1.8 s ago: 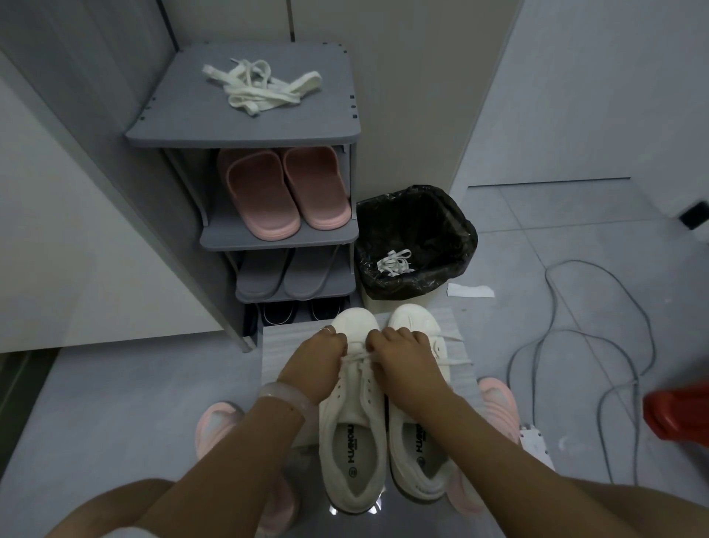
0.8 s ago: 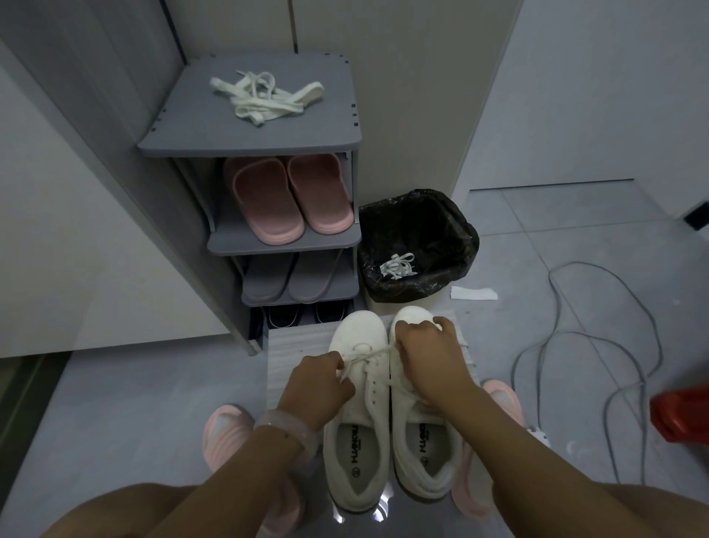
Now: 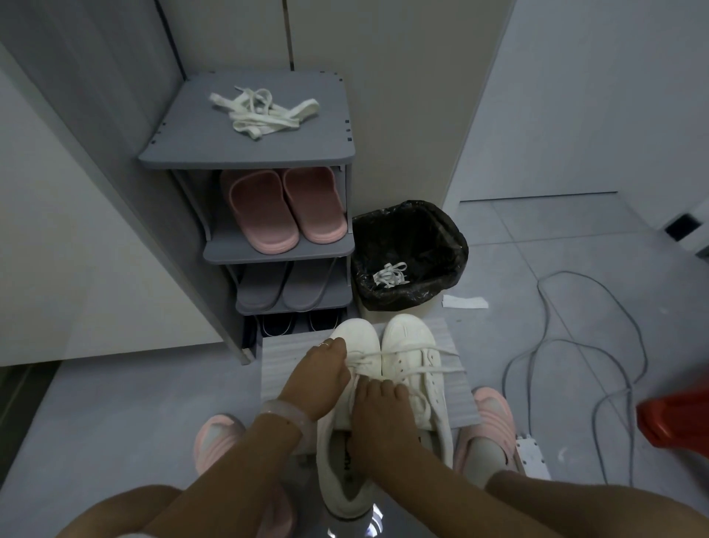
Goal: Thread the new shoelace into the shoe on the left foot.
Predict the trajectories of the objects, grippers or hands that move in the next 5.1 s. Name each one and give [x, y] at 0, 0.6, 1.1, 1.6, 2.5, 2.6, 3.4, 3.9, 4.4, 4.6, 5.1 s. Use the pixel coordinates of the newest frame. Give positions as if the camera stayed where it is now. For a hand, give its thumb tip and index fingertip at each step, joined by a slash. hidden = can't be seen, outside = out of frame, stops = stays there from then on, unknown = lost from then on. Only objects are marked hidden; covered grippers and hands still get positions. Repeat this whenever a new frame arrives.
white shoelace: [397, 357] [376, 351] [374, 327] [400, 342] [369, 331] [356, 312] [360, 324] [372, 327] [359, 354] stops
left hand: [340, 358]/[341, 359] [355, 364]/[365, 364] [357, 322]/[360, 353] [350, 315]/[352, 327] [358, 328]/[363, 337] [325, 315]/[325, 330] [365, 314]/[378, 326] [366, 334]/[363, 333] [352, 381]/[363, 381] [356, 382]/[367, 378] [362, 378]/[367, 372]
right hand: [348, 426]/[365, 389] [356, 358]/[354, 359] [446, 264]/[432, 273] [481, 257]/[452, 255] [440, 255]/[420, 254] [463, 254]/[447, 255] [364, 320]/[357, 322] [396, 283]/[376, 283] [371, 364]/[366, 359] [376, 366]/[370, 365] [376, 362]/[371, 363]

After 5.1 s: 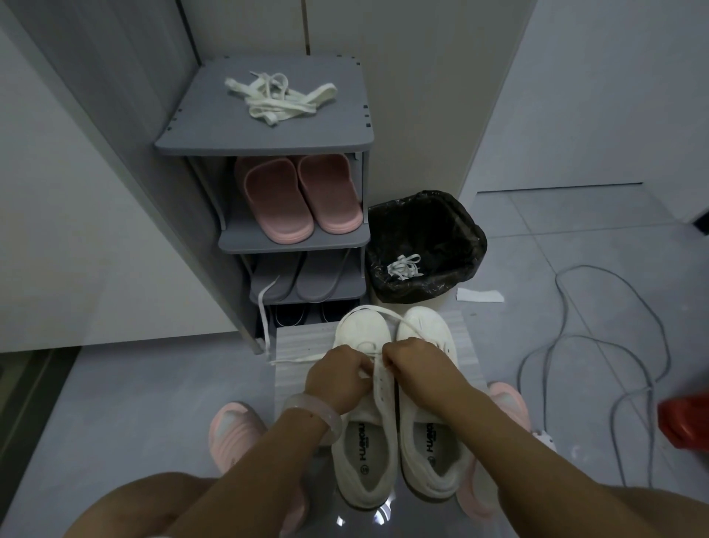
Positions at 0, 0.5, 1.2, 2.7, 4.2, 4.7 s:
white shoelace: [371, 347] [363, 343] [350, 332] [364, 358] [375, 346] [347, 353]
left hand: [377, 370]/[381, 365] [366, 361]/[371, 363] [323, 295]/[331, 306] [363, 317]/[362, 331] [368, 353]/[367, 354] [327, 335]/[313, 341]
right hand: [392, 354]/[385, 356] [369, 374]/[368, 346] [360, 395]/[368, 343] [364, 377]/[377, 318] [377, 340]/[372, 315] [370, 369]/[371, 316]

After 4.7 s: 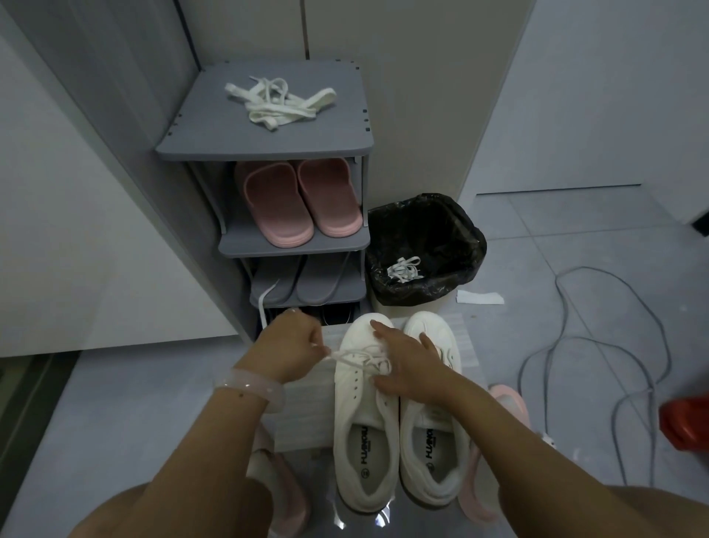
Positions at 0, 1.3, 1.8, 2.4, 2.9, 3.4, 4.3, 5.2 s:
white shoelace: [348, 356] [347, 357] [348, 357] [337, 355] [358, 344] [372, 359] [369, 335] [364, 340]
left hand: [328, 339]/[314, 344] [323, 358]/[318, 363] [322, 354]/[321, 361] [315, 326]/[301, 335] [357, 308]/[364, 305] [337, 367]/[335, 368] [306, 397]/[301, 413] [345, 369]/[353, 367]
right hand: [371, 372]/[371, 319] [396, 357]/[385, 350] [400, 350]/[390, 351] [364, 386]/[369, 332] [365, 358]/[369, 355] [401, 316]/[403, 334] [446, 281]/[439, 272] [380, 353]/[369, 341]

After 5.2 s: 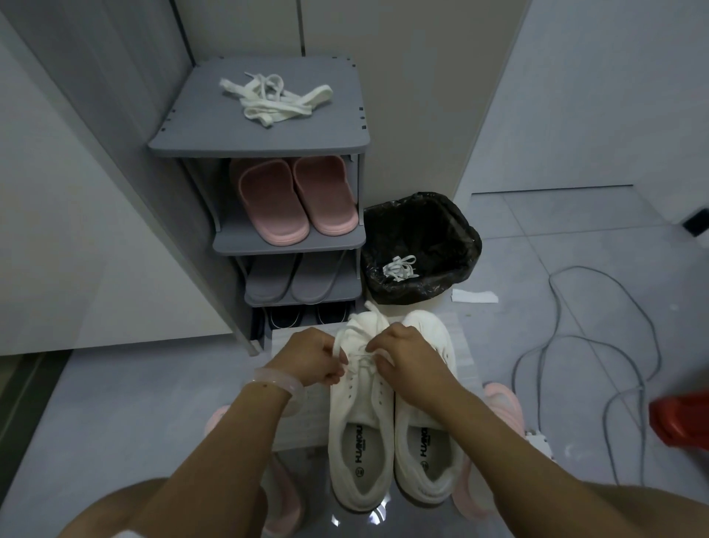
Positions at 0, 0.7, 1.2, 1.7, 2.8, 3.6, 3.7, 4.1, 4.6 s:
white shoelace: [359, 338] [362, 336] [368, 335] [361, 341] [366, 341] [352, 358] [357, 360] [366, 358] [367, 359]
left hand: [340, 368]/[348, 366] [340, 364]/[345, 370] [349, 355]/[351, 354] [354, 370]/[348, 379] [354, 353]/[349, 350] [296, 338]/[292, 332] [332, 350]/[326, 350] [347, 382]/[340, 393] [349, 355]/[347, 348]
right hand: [375, 352]/[364, 340] [374, 368]/[353, 364] [367, 368]/[351, 363] [361, 369]/[355, 365] [387, 364]/[378, 339] [392, 356]/[391, 362] [389, 354]/[390, 360] [451, 326]/[452, 325] [394, 351]/[386, 350]

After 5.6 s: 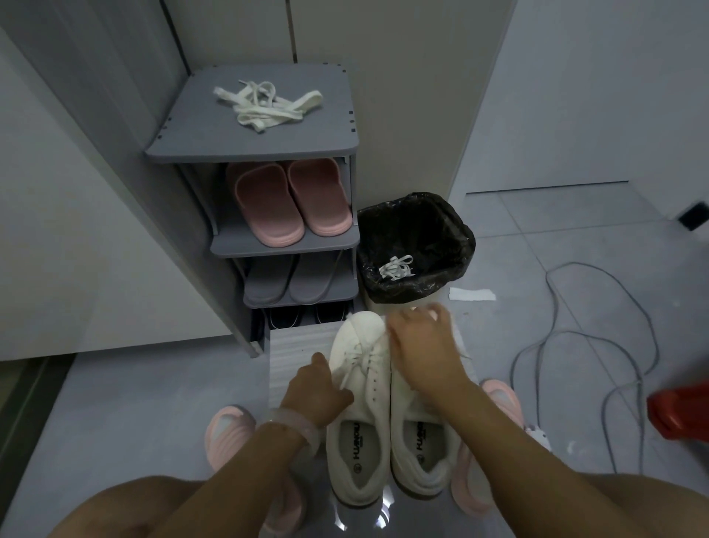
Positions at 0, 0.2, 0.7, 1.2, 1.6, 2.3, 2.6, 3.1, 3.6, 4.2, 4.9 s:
white shoelace: [363, 353] [369, 350] [364, 357] [361, 360] [364, 357] [364, 357] [366, 350] [358, 346] [367, 339] [376, 347] [373, 292]
left hand: [351, 384]/[334, 371] [349, 387]/[332, 370] [347, 361]/[343, 350] [345, 363]/[350, 355] [337, 349]/[338, 354] [357, 376]/[337, 359] [363, 370]/[355, 350] [362, 317]/[371, 332] [344, 307]/[369, 340] [309, 275]/[304, 263] [307, 295]/[320, 296]
right hand: [400, 342]/[397, 337] [444, 297]/[443, 299] [389, 353]/[382, 350] [387, 354]/[383, 353] [386, 355]/[385, 355] [394, 356]/[400, 366] [397, 341]/[397, 343] [359, 359]/[360, 345] [364, 340]/[353, 347] [425, 255]/[400, 265] [533, 239]/[502, 235]

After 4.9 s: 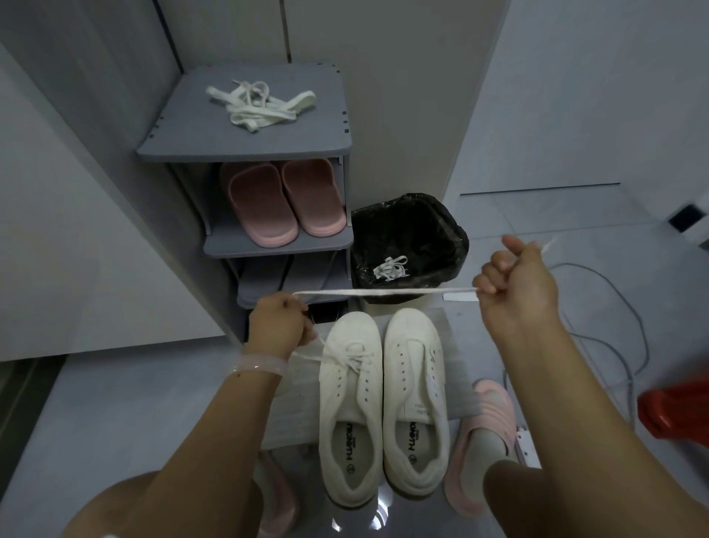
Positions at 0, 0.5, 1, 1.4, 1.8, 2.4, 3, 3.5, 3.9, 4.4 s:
white shoelace: [366, 293] [356, 356] [351, 353] [350, 352] [346, 350] [343, 347] [308, 360] [308, 352] [339, 365] [350, 369]
left hand: [300, 296]/[312, 297] [349, 371]/[357, 372] [358, 379]/[363, 376] [359, 376]/[363, 372] [354, 377]/[357, 376] [355, 371]/[359, 376] [274, 290]/[280, 296] [236, 236]/[244, 238] [325, 360]/[325, 352] [337, 368]/[332, 365]
right hand: [524, 240]/[493, 236] [383, 358]/[384, 360] [381, 362]/[377, 366] [380, 367]/[371, 364] [368, 369]/[356, 362] [364, 369]/[362, 361] [353, 396]/[355, 345] [351, 396]/[360, 338] [350, 392]/[355, 338] [351, 391]/[351, 343]

